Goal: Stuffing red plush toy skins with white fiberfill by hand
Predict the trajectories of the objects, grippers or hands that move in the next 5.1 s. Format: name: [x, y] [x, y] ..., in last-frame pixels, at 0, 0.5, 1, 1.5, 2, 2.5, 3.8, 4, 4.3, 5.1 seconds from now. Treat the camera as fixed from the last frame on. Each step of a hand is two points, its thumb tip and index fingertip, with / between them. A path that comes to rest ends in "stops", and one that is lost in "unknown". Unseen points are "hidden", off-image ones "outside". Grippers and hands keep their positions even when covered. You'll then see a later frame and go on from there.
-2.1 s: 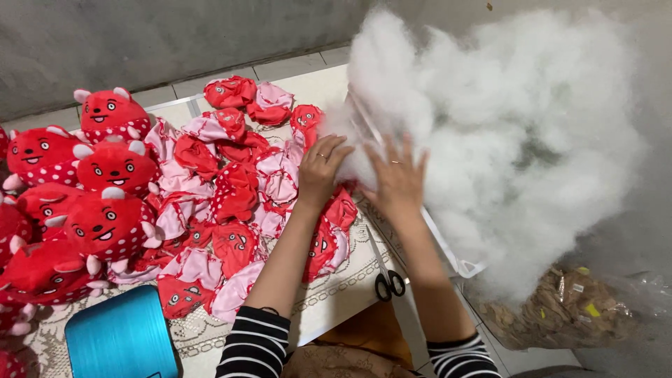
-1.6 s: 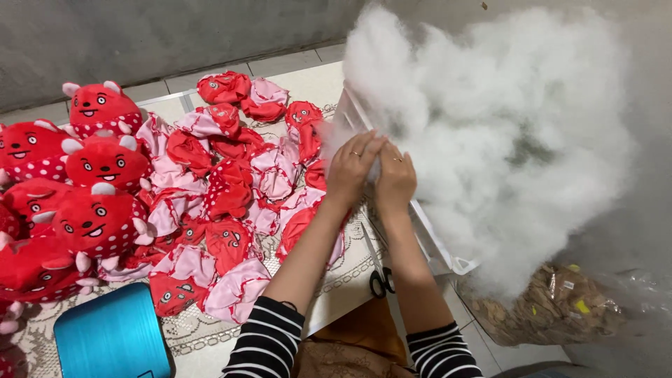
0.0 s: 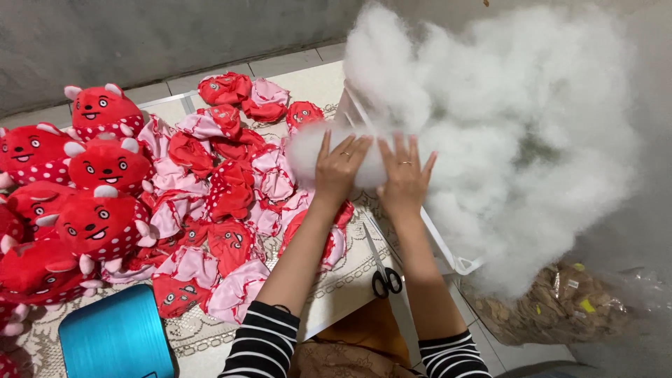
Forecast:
large clump of white fiberfill: [341, 158] [320, 160] [311, 159] [313, 160] [317, 178] [332, 176] [331, 177] [332, 175] [334, 174] [318, 176]
left hand: [361, 150]/[370, 139] [354, 158]/[366, 141] [311, 163]/[308, 148] [273, 179]/[265, 143] [275, 179]/[273, 170] [269, 186]/[261, 149] [256, 173]/[257, 162] [251, 174]/[253, 171] [256, 178]/[255, 178] [219, 177]/[199, 178]
right hand: [386, 185]/[380, 140] [375, 166]/[367, 148] [312, 193]/[278, 154] [324, 177]/[318, 177] [274, 201]/[252, 143] [283, 178]/[271, 166] [276, 202]/[256, 147] [273, 180]/[257, 162] [283, 166]/[281, 163] [241, 163]/[258, 141]

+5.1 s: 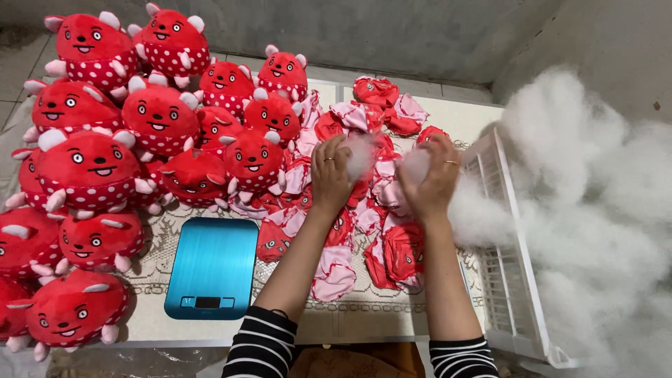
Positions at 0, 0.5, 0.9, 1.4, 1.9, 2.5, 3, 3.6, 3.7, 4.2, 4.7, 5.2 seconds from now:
red polka-dot plush toy skin: [355, 189] [351, 185] [347, 179] [348, 173] [346, 176] [352, 174] stops
small tuft of white fiberfill: [357, 155] [381, 149] [355, 168] [356, 176] [369, 171] [369, 175] [370, 173] [359, 183] [352, 185] [371, 182] [349, 196] [364, 195]
left hand: [365, 164]/[347, 157] [364, 191]/[356, 156] [350, 186]/[348, 166] [341, 182]/[342, 178] [332, 179]/[335, 170] [336, 183]/[340, 177] [350, 188]/[340, 187] [346, 183]/[343, 178] [344, 182]/[340, 179] [346, 183]/[345, 172] [343, 183]/[346, 166] [359, 193]/[361, 176]
right hand: [394, 161]/[419, 149] [389, 166]/[382, 159] [351, 186]/[351, 172] [357, 186]/[358, 181] [365, 181]/[368, 172] [362, 184]/[366, 182] [373, 184]/[374, 168] [356, 193]/[361, 189] [351, 194]/[354, 188] [372, 183]/[365, 183] [351, 195]/[347, 184] [353, 191]/[361, 179]

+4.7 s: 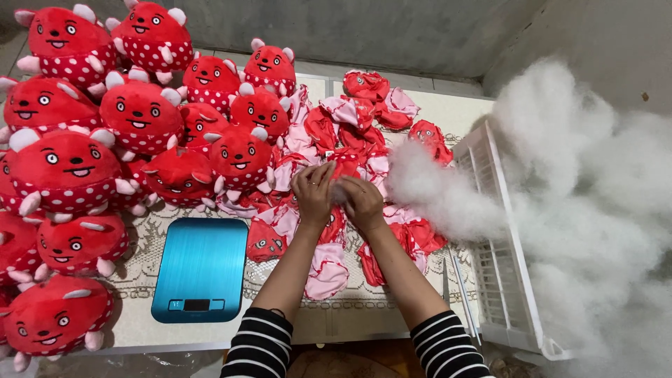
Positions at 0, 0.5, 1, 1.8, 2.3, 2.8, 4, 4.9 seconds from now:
small tuft of white fiberfill: [339, 192] [354, 191] [360, 190] [356, 185] [353, 182] hidden hidden [350, 174]
left hand: [333, 179]/[335, 162] [350, 189]/[351, 172] [351, 191]/[358, 171] [348, 191]/[356, 171] [339, 183]/[337, 159] stops
right hand: [342, 191]/[337, 180] [344, 188]/[351, 175] [360, 176]/[362, 179] [360, 174]/[360, 164] [346, 183]/[350, 156] [349, 169]/[347, 169] [340, 164]/[343, 158] [345, 172]/[347, 167]

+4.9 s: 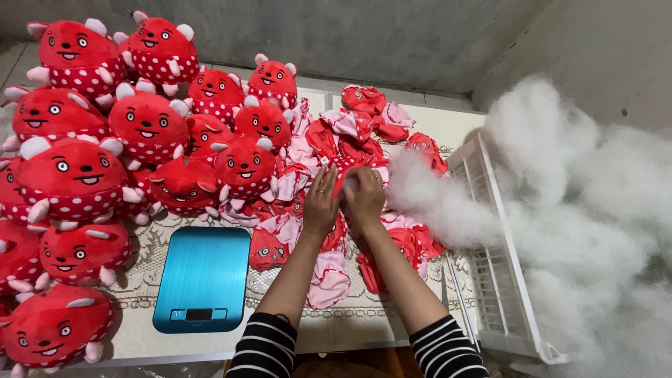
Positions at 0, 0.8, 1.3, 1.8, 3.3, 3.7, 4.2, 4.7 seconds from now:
right hand: [346, 182]/[348, 177] [343, 201]/[342, 184] [352, 174]/[351, 165] [349, 196]/[342, 183] [356, 182]/[347, 175] [342, 204]/[340, 177] [346, 191]/[342, 178] [353, 190]/[346, 179]

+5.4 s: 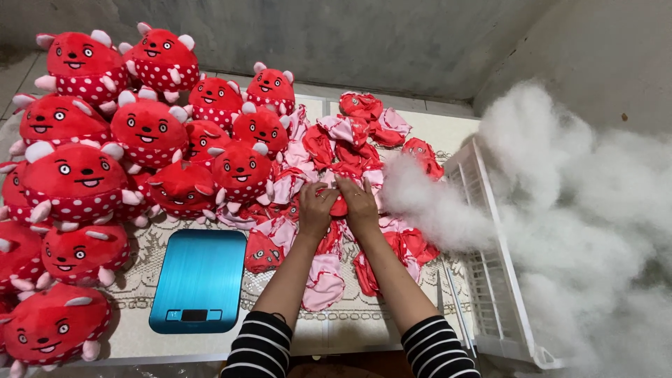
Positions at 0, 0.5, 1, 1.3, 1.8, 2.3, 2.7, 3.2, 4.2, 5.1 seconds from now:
left hand: [331, 195]/[338, 192] [333, 199]/[338, 192] [333, 198]/[339, 189] [333, 196]/[337, 184] [335, 195]/[335, 194] [338, 193]/[334, 196] [336, 193]/[335, 197] [330, 197]/[335, 184] [331, 192]/[341, 173] [380, 191]/[388, 175]
right hand: [345, 192]/[336, 174] [346, 191]/[338, 172] [348, 191]/[339, 178] [347, 192]/[339, 184] [344, 194]/[337, 184] [343, 192]/[347, 196] [343, 192]/[340, 191] [340, 195]/[339, 191] [346, 198]/[338, 182] [388, 192]/[391, 184]

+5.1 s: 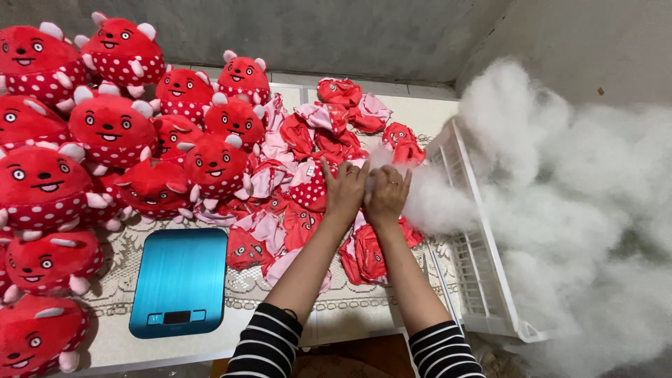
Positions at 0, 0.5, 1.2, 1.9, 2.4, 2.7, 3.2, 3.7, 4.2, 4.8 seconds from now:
left hand: [362, 179]/[369, 163] [363, 178]/[369, 162] [372, 182]/[382, 163] [355, 180]/[357, 173] [335, 164]/[332, 164] [334, 170]/[331, 168] [337, 206]/[322, 169] [323, 179]/[319, 156] [320, 190]/[315, 167] [325, 202]/[326, 168]
right hand: [370, 180]/[373, 171] [367, 181]/[368, 178] [370, 178]/[375, 164] [376, 174]/[379, 175] [362, 185]/[377, 149] [328, 191]/[324, 168] [330, 191]/[333, 185] [328, 191]/[328, 184] [324, 194]/[328, 183] [334, 171]/[330, 163]

